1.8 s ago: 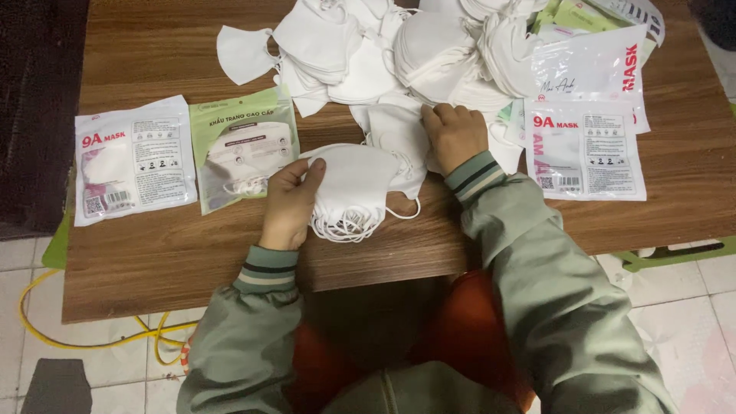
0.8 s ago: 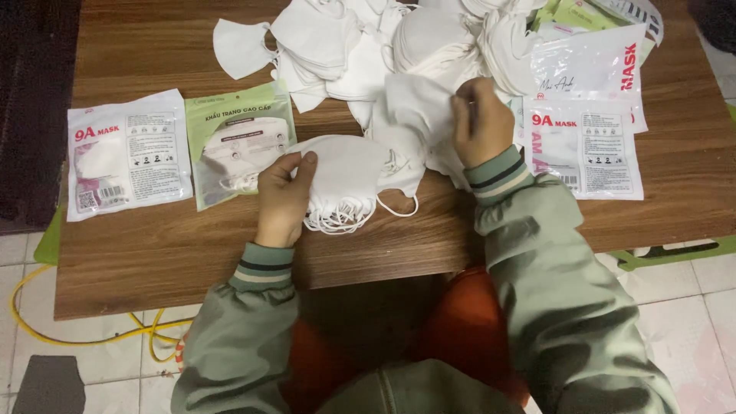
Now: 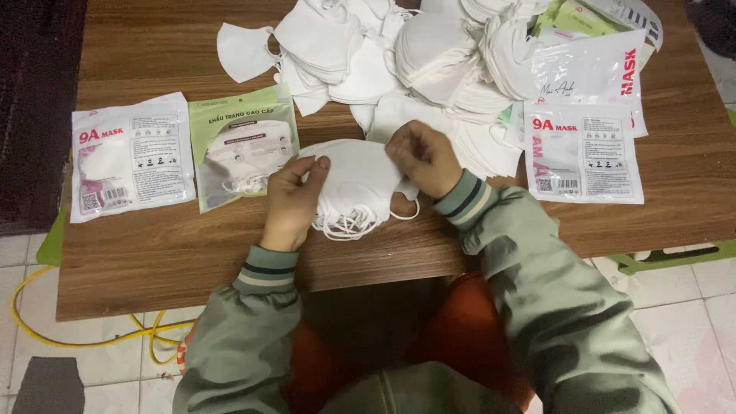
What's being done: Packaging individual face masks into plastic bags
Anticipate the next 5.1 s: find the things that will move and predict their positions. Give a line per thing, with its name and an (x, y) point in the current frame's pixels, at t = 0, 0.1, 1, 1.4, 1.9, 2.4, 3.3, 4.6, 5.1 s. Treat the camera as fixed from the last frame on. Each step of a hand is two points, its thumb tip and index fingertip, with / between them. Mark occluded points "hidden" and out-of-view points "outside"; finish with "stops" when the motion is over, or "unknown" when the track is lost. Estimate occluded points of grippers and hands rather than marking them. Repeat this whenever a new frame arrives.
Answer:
stack of white face masks: (352, 182) (347, 181) (367, 192) (350, 194) (359, 181) (359, 184) (286, 137) (351, 47) (304, 134)
white face mask: hidden (393, 128) (406, 128) (378, 158) (360, 174) hidden hidden hidden hidden
left hand: (326, 159)/(332, 161) (323, 158)/(324, 161) (348, 167)/(347, 169) (318, 163)/(327, 166) (344, 162)/(325, 131) (334, 165)/(329, 130) (263, 145)/(256, 130) (398, 128)/(381, 66) (321, 156)/(305, 126)
right hand: (387, 148)/(390, 144) (408, 140)/(414, 123) (428, 128)/(434, 114) (409, 145)/(412, 114) (377, 172)/(382, 128) (373, 172)/(373, 136) (354, 210)/(366, 156) (422, 133)/(418, 121) (425, 123)/(421, 111)

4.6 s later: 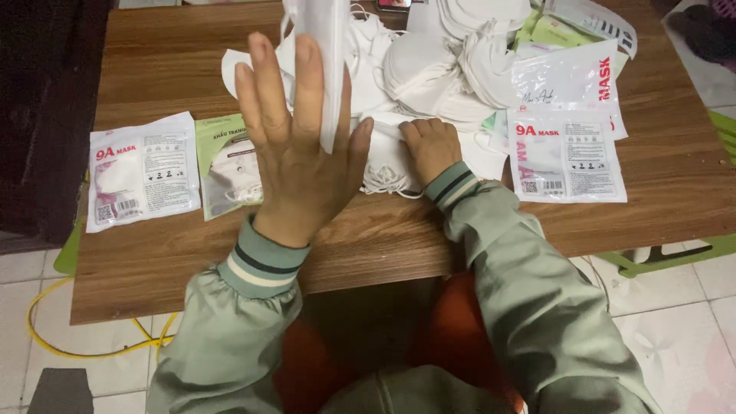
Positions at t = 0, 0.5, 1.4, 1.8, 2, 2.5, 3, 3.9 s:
stack of white face masks: (320, 58) (294, 140) (291, 155) (290, 158) (287, 155) (307, 169) (342, 185) (310, 167)
white face mask: hidden hidden (359, 202) (368, 183) (389, 158) (373, 176) (355, 191) hidden
left hand: (365, 125)/(346, 73) (309, 160)/(295, 134) (267, 145)/(271, 138) (263, 146)/(268, 141) (257, 146)/(263, 141) (291, 147)/(301, 146) (321, 166)/(338, 172) (279, 151)/(286, 145)
right hand: (408, 140)/(405, 129) (408, 129)/(404, 119) (368, 205)/(376, 174) (387, 172)/(390, 164) (415, 148)/(417, 141) (393, 154)/(389, 144) (373, 173)/(373, 169) (403, 168)/(407, 140)

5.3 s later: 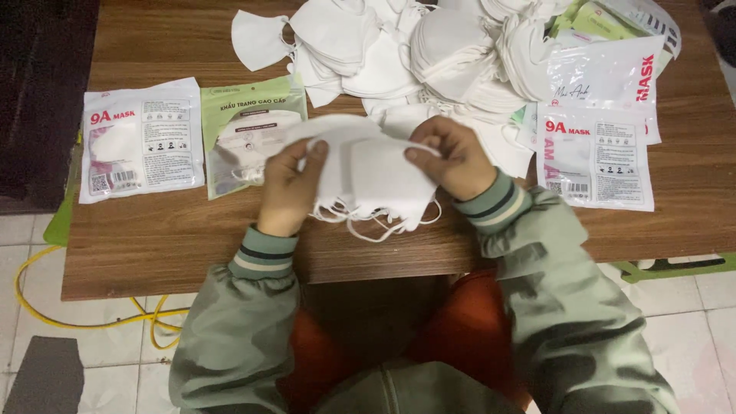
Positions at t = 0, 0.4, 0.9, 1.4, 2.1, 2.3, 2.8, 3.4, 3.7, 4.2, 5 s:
stack of white face masks: (336, 159) (370, 183) (316, 148) (323, 154) (369, 176) (370, 179) (337, 156) (318, 146) (313, 144) (367, 177) (330, 148)
white face mask: (391, 177) (377, 188) hidden hidden hidden hidden hidden hidden hidden hidden hidden
white face mask: hidden hidden (403, 150) (405, 150) (380, 181) (379, 182) hidden hidden hidden hidden hidden
white face mask: hidden hidden hidden hidden hidden hidden (405, 152) (405, 152) (406, 146) (381, 182) hidden
left hand: (324, 143)/(335, 142) (361, 164)/(364, 158) (288, 135)/(293, 127) (297, 135)/(304, 132) (347, 152)/(357, 147) (354, 156)/(359, 150) (314, 149)/(317, 135) (289, 135)/(296, 128) (288, 134)/(294, 129) (344, 151)/(352, 147) (305, 139)/(305, 126)
right hand: (405, 152)/(409, 139) (386, 161)/(390, 152) (419, 159)/(426, 126) (423, 147)/(423, 126) (394, 165)/(392, 160) (390, 166)/(388, 160) (419, 154)/(427, 130) (426, 152)/(428, 129) (431, 138)/(430, 123) (401, 157)/(400, 148) (419, 158)/(426, 123)

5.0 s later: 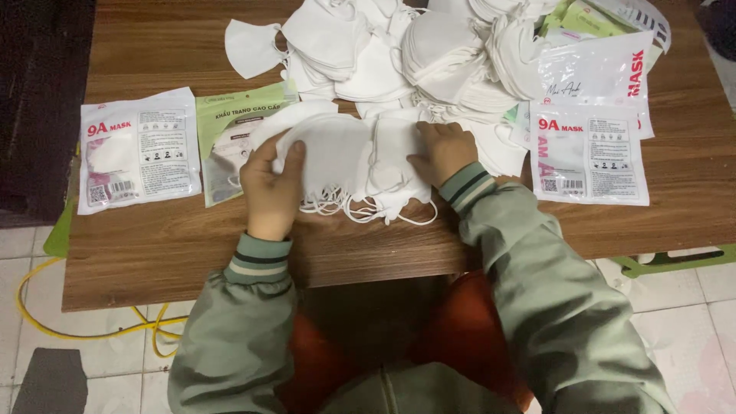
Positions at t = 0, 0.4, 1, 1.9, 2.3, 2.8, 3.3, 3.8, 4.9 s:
stack of white face masks: (324, 152) (322, 154) (328, 157) (326, 157) (328, 159) (352, 174) (367, 181) (285, 133) (361, 182)
white face mask: hidden hidden hidden (399, 155) (401, 155) (413, 163) (379, 187) hidden hidden
white face mask: hidden hidden hidden hidden hidden hidden hidden (382, 160) (382, 192)
left hand: (299, 144)/(299, 131) (299, 141)/(298, 129) (309, 144)/(310, 131) (310, 154)/(313, 140) (300, 143)/(298, 131) (340, 155)/(342, 147) (362, 164)/(358, 152) (250, 130)/(246, 117) (351, 164)/(355, 151)
right hand: (414, 159)/(420, 124) (423, 141)/(424, 127) (442, 118)/(432, 112) (423, 141)/(424, 122) (424, 150)/(428, 125) (435, 130)/(441, 113) (392, 165)/(393, 157) (411, 146)/(406, 132) (397, 163)/(395, 160)

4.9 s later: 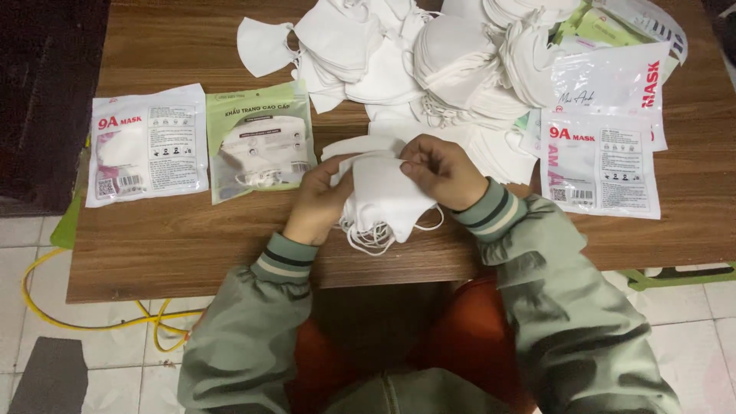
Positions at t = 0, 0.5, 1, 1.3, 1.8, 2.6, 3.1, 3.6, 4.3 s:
stack of white face masks: (368, 184) (371, 182) (300, 132) (331, 147) (388, 177) (380, 175) (377, 186) (356, 179) (373, 168)
white face mask: hidden hidden (381, 175) (421, 150) (441, 131) (453, 114) (385, 183) hidden hidden
left hand: (359, 166)/(364, 153) (367, 175)/(367, 156) (269, 135)/(256, 116) (304, 144)/(293, 123) (366, 171)/(369, 154) (363, 174)/(363, 151) (377, 166)/(374, 165) (338, 159)/(336, 130) (352, 153)/(337, 120)
right hand: (405, 166)/(403, 163) (396, 165)/(396, 158) (385, 184)/(393, 149) (438, 149)/(447, 115) (458, 136)/(465, 105) (481, 103)/(500, 91) (389, 181)/(397, 145) (395, 190)/(377, 164) (388, 184)/(384, 146)

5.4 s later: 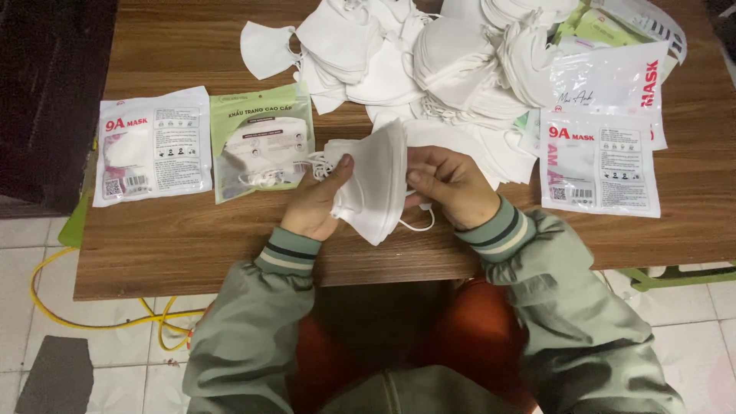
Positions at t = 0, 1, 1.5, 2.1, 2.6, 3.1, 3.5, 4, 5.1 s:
right hand: (407, 176)/(397, 155) (409, 181)/(407, 138) (404, 183)/(408, 129) (407, 187)/(402, 160) (409, 179)/(400, 162) (405, 180)/(402, 143) (406, 187)/(401, 160) (400, 191)/(399, 160) (397, 182)/(400, 149)

